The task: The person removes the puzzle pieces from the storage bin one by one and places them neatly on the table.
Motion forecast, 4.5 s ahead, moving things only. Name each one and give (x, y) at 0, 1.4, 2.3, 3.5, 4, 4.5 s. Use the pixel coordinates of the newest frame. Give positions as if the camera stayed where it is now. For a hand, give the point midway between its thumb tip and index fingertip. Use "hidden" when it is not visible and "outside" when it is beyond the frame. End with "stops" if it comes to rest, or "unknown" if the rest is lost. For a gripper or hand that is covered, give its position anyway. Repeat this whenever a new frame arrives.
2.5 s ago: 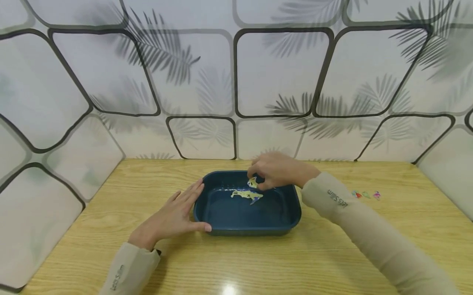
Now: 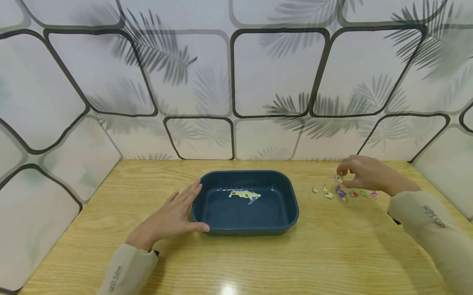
small cream puzzle piece: (338, 178) (386, 192) (386, 196) stops
right hand: (340, 181) (387, 194) (384, 187) (287, 183) (268, 180) (253, 186)

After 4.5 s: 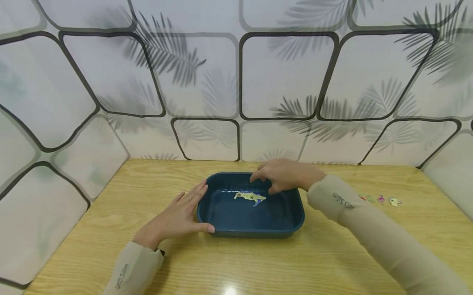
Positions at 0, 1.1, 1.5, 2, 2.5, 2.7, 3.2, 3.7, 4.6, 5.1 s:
long yellow and blue puzzle piece: (251, 197) (251, 197) (253, 200) (254, 202) (255, 202) (256, 202) (259, 201) (261, 201) (268, 182) (281, 174)
right hand: (259, 188) (248, 193) (251, 195) (253, 201) (251, 202) (252, 201) (255, 200) (255, 201) (262, 183) (276, 174)

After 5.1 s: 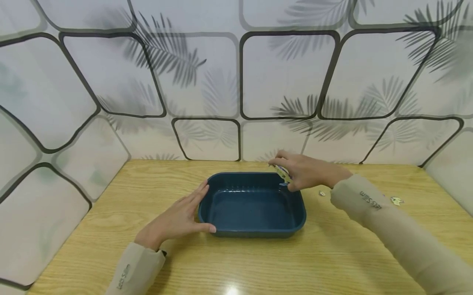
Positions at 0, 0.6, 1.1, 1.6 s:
long yellow and blue puzzle piece: (282, 174) (305, 169) (322, 169) (343, 169)
right hand: (277, 174) (301, 169) (317, 170) (336, 171)

